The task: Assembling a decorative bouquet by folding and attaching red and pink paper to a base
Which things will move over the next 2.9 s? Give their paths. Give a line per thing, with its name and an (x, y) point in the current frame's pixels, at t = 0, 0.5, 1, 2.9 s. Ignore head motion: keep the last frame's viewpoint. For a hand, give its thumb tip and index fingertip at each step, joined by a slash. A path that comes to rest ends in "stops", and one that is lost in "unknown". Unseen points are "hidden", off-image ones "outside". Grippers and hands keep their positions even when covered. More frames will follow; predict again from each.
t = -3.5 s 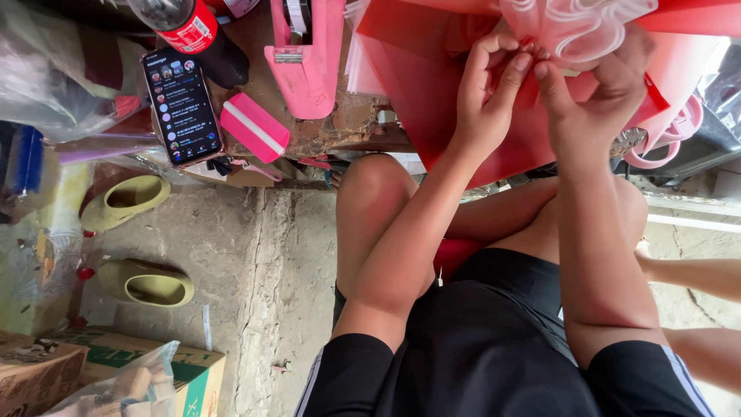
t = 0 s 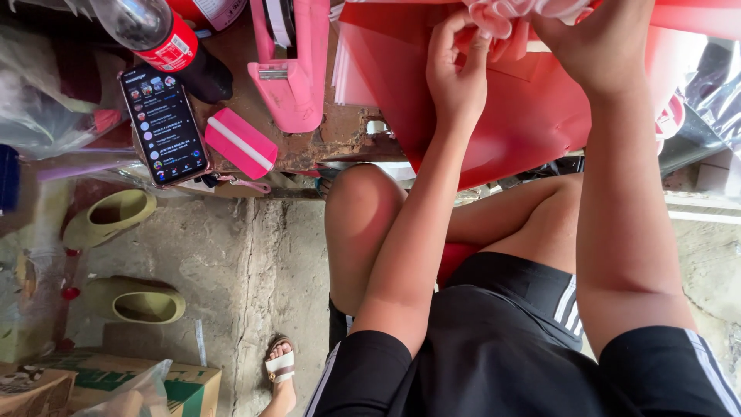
small pleated red and pink paper fan: (505, 21) (517, 21) (542, 23) (524, 32)
bouquet wrapped in red and pink paper: hidden hidden (590, 1) (590, 16)
left hand: (482, 30)/(477, 18) (491, 14)/(485, 13) (524, 24)/(524, 29) (509, 48)/(501, 52)

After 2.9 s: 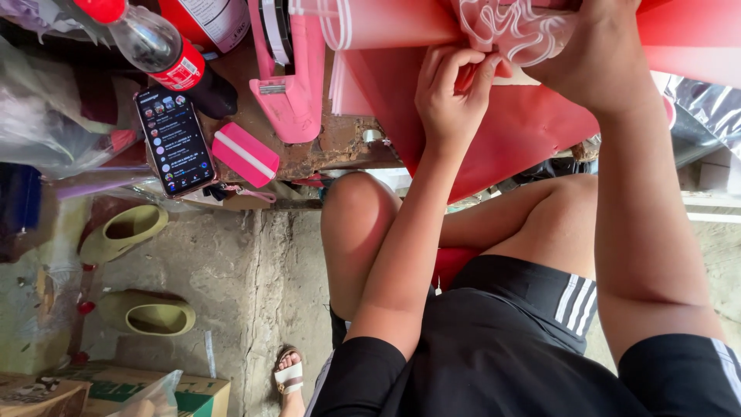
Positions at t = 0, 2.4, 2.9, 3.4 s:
small pleated red and pink paper fan: (504, 37) (413, 122) (414, 109) (450, 135)
bouquet wrapped in red and pink paper: (567, 21) outside stops
left hand: (491, 53)/(484, 57) (398, 153)/(385, 141) (397, 138)/(382, 137) (426, 162)/(413, 159)

